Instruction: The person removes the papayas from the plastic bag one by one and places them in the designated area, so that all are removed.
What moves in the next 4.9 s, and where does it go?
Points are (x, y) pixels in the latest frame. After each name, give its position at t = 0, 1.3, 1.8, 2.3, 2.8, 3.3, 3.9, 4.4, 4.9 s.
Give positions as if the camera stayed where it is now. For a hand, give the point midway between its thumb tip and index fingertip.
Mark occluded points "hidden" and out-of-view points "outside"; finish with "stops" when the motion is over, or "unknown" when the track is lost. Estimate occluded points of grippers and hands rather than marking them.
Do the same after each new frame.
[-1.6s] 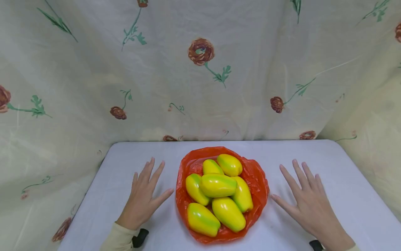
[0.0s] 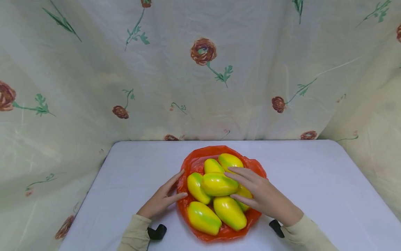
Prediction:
yellow-green papaya: (219, 185) (219, 184) (220, 181) (225, 178) (236, 173) (251, 168) (266, 166) (273, 167) (275, 170)
right hand: (231, 183) (221, 181) (224, 178) (229, 173) (241, 168) (254, 163) (268, 160) (274, 161) (275, 163)

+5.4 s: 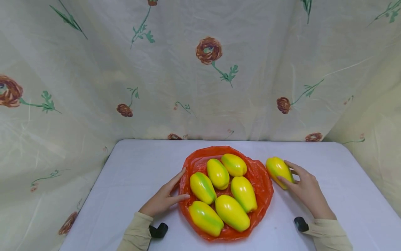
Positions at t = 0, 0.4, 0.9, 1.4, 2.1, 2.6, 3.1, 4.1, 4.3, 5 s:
right hand: (278, 166) (280, 167) (280, 167) (281, 167) (279, 163) (254, 176) (232, 198) (227, 207) stops

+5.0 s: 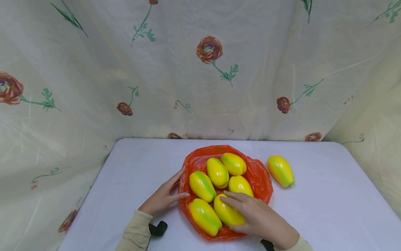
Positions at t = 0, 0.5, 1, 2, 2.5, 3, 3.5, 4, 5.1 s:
yellow-green papaya: (230, 211) (230, 211) (230, 211) (234, 202) (238, 195) (245, 188) (254, 182) (266, 176) (292, 168)
right hand: (227, 209) (227, 208) (227, 208) (232, 197) (238, 188) (246, 180) (254, 174) (267, 168) (293, 161)

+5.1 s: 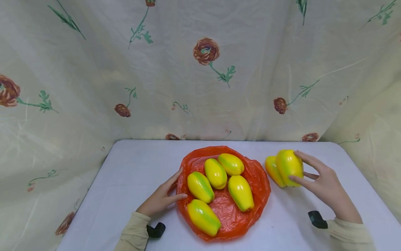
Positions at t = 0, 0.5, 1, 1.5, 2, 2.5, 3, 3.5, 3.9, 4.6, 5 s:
yellow-green papaya: (289, 168) (298, 168) (303, 171) (301, 176) stops
right hand: (290, 161) (297, 160) (300, 163) (297, 168) (296, 168) (296, 168) (297, 165) (293, 162) (280, 164) (256, 169) (246, 173)

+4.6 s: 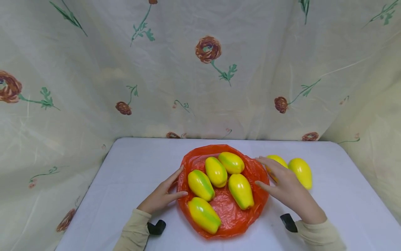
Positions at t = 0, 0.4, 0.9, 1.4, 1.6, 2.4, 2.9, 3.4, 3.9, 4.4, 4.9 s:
yellow-green papaya: (241, 191) (241, 191) (241, 191) (239, 192) (239, 192) (239, 191) (240, 190) (244, 188) (250, 184) (257, 183) (266, 182)
right hand: (256, 168) (247, 171) (238, 177) (235, 181) (235, 182) (235, 181) (237, 181) (241, 179) (247, 176) (254, 174) (263, 174)

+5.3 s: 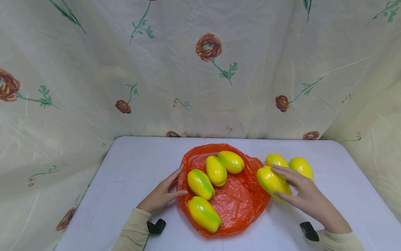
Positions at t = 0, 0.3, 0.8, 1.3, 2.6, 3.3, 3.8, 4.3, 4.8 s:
yellow-green papaya: (274, 183) (280, 186) (284, 190) (284, 193) stops
right hand: (271, 177) (276, 179) (279, 183) (278, 187) (277, 188) (276, 187) (272, 185) (262, 188) (249, 191)

